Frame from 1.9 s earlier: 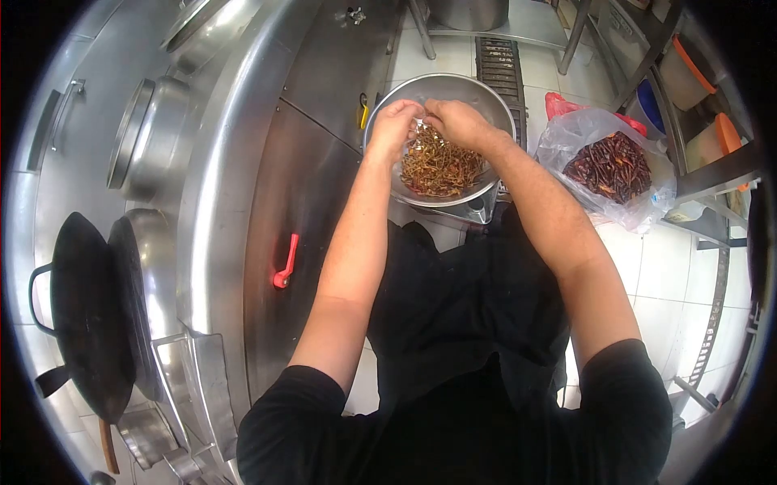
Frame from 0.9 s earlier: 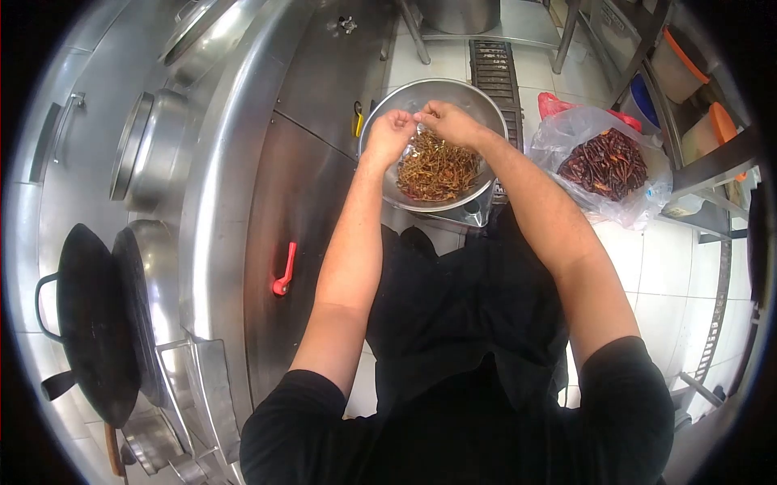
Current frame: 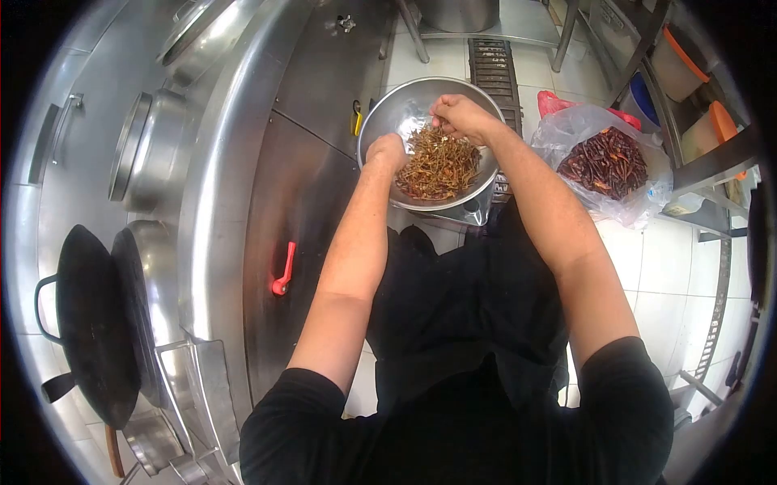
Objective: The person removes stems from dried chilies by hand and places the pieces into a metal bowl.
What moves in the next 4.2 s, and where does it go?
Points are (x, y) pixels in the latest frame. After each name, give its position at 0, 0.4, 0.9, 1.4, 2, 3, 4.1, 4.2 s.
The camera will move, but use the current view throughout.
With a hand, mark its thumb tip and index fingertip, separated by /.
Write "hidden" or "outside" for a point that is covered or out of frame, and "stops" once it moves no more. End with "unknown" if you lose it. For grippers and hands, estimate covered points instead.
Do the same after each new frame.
handful of dark red dried chilies: (443, 118) (441, 116) (440, 108) (446, 109) (453, 105) (448, 126) (430, 125) (431, 124)
pile of brown chili stems: (438, 166) (438, 166) (438, 166) (438, 166) (436, 150) (440, 151) stops
left hand: (400, 154)/(398, 150) (410, 129)/(411, 128) (400, 151)/(394, 146) (429, 145)/(423, 144) (433, 190)/(439, 164) (429, 156)/(429, 153) (412, 123)/(406, 114) (413, 122)/(403, 111)
right hand: (434, 112)/(431, 115) (428, 114)/(428, 121) (427, 104)/(430, 112) (437, 96)/(441, 109) (441, 95)/(445, 106) (444, 129)/(444, 128) (424, 128)/(426, 131) (420, 129)/(423, 132)

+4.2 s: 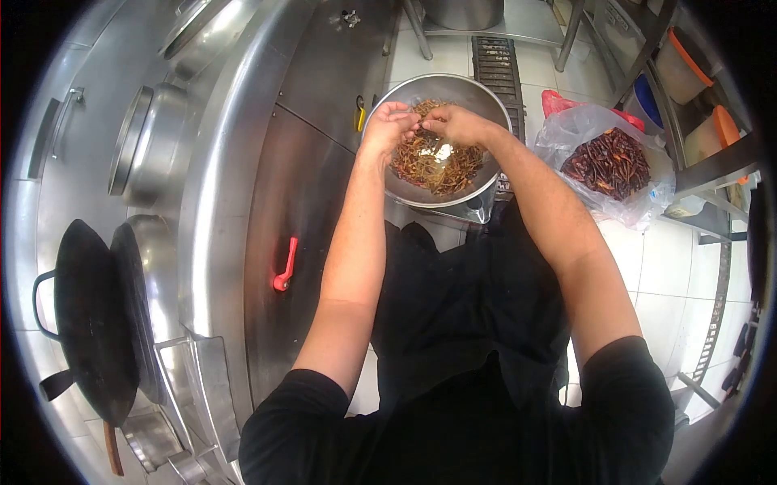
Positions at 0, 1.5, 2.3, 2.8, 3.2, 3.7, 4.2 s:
handful of dark red dried chilies: (435, 121) (450, 112) (437, 114) (451, 102) (438, 125) (438, 117) (457, 98)
left hand: (417, 118)/(406, 107) (411, 134)/(409, 128) (433, 129)/(426, 127) (421, 153)/(416, 148) (426, 139)/(421, 135) (424, 118)/(425, 116) (438, 154)/(438, 149)
right hand: (424, 125)/(427, 129) (442, 115)/(446, 121) (427, 118)/(435, 120) (440, 104)/(444, 116) (436, 131)/(435, 128) (433, 121)/(431, 118) (450, 82)/(453, 97)

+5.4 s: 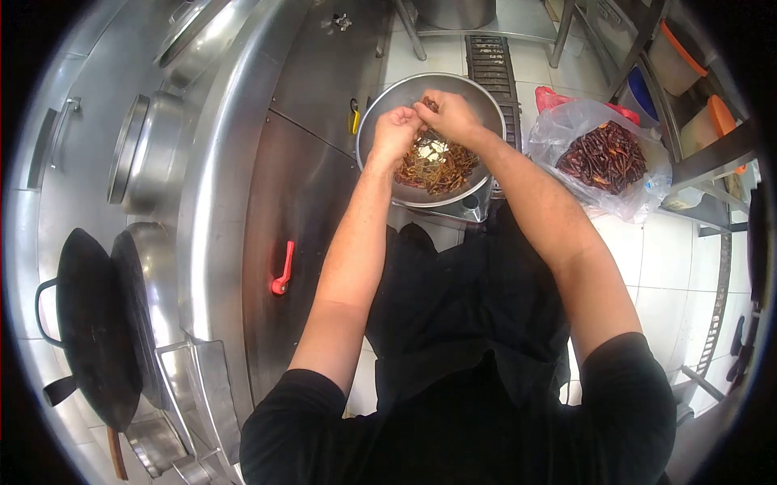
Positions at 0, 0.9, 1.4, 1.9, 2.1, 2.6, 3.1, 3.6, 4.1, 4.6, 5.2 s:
handful of dark red dried chilies: (430, 105) (451, 98) (427, 111) (420, 119) (424, 105) (448, 94) (429, 117) (428, 123) (437, 113) stops
left hand: (424, 114)/(424, 117) (412, 148)/(402, 147) (417, 123)/(420, 132) (409, 117)/(409, 121) (399, 103)/(401, 104) (399, 148)/(399, 146) (411, 136)/(406, 135) (412, 127)/(416, 127) (411, 149)/(410, 144) (424, 132)/(422, 131) (414, 187)/(423, 181)
right hand: (417, 107)/(425, 110) (443, 87)/(438, 89) (411, 111)/(414, 121) (415, 122)/(414, 117) (412, 107)/(413, 104) (440, 76)/(438, 84) (417, 124)/(420, 121) (422, 131)/(422, 125) (427, 120)/(434, 117) (420, 119)/(421, 118) (428, 119)/(434, 115)

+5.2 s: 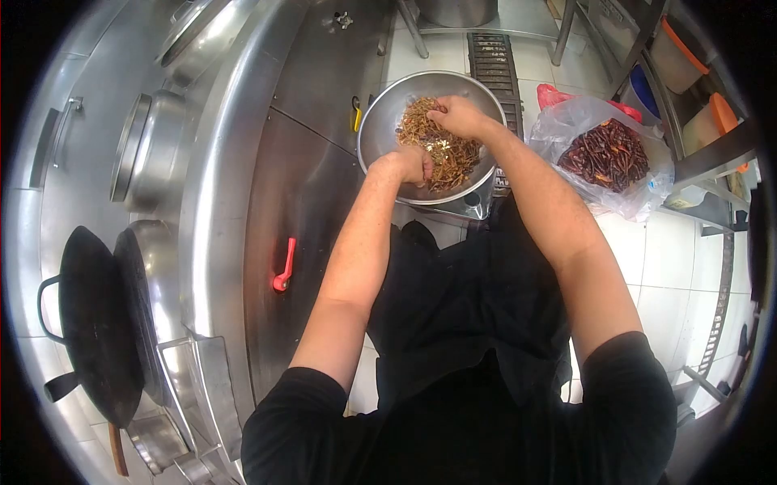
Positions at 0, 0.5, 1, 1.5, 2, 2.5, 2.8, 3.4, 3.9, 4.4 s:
handful of dark red dried chilies: (441, 109) (441, 107) (440, 108) (435, 113) (435, 106) (438, 106) (443, 100) (609, 144) hidden hidden
left hand: (416, 184)/(425, 178) (409, 170)/(412, 161) (419, 183)/(418, 174) (427, 132)/(427, 137) (426, 119)/(426, 127) (433, 121)/(433, 125) (441, 127)/(436, 133) (416, 110)/(417, 114) (417, 106)/(418, 111) (426, 124)/(423, 123)
right hand: (429, 116)/(436, 112) (431, 114)/(437, 112) (430, 115)/(437, 112) (423, 121)/(423, 119) (422, 109)/(424, 118) (424, 110)/(426, 118) (432, 101)/(436, 108) (601, 141)/(613, 141) (436, 112)/(432, 99) (429, 125)/(434, 122)

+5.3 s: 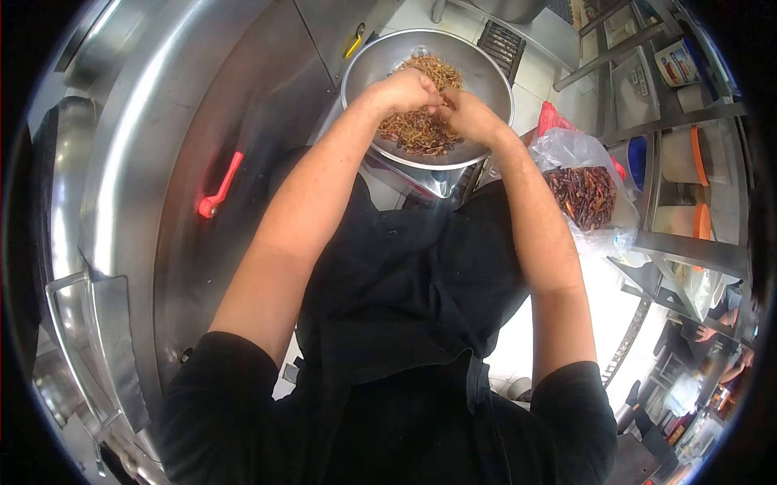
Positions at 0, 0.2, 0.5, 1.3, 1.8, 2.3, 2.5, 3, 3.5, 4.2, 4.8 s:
small bunch of dark red dried chilies: (447, 104) (452, 96) (463, 93) (472, 93) (461, 72) (464, 71) (465, 70) (461, 70) (461, 71) (483, 84) (465, 81)
left hand: (438, 102)/(436, 106) (442, 95)/(440, 98) (408, 98)/(410, 90) (440, 103)/(437, 100) (456, 69)/(457, 72) (461, 75)/(466, 81) (460, 76)/(463, 79) (457, 75)/(460, 78) (453, 71)/(455, 74) (419, 145)/(421, 137) (442, 94)/(434, 98)
right hand: (434, 110)/(443, 107) (441, 100)/(441, 104) (459, 81)/(445, 92) (469, 76)/(451, 81) (470, 60)/(454, 61) (473, 61)/(465, 67) (474, 61)/(465, 68) (469, 61)/(462, 70) (475, 64)/(466, 70) (482, 63)/(476, 71) (448, 72)/(456, 83)

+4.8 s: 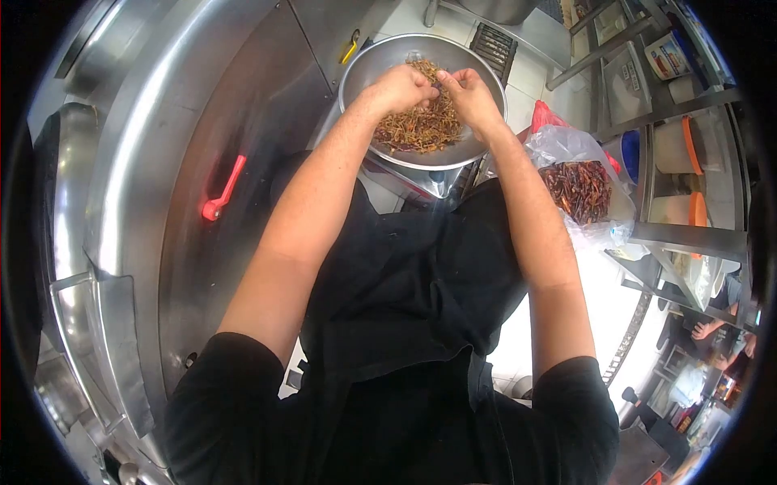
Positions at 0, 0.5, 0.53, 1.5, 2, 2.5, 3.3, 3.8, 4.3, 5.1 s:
left hand: (437, 96)/(429, 100) (445, 86)/(444, 96) (445, 87)/(445, 96) (422, 141)/(428, 137) (441, 91)/(438, 89) (431, 118)/(434, 113) (414, 111)/(418, 97) (415, 122)/(414, 114) (444, 96)/(434, 91) (416, 116)/(422, 109)
right hand: (442, 75)/(450, 85) (446, 74)/(446, 86) (446, 74)/(446, 86) (462, 79)/(453, 77) (443, 79)/(439, 92) (457, 71)/(456, 88) (452, 86)/(450, 95) (449, 88)/(449, 89) (447, 80)/(446, 88) (470, 67)/(466, 80)

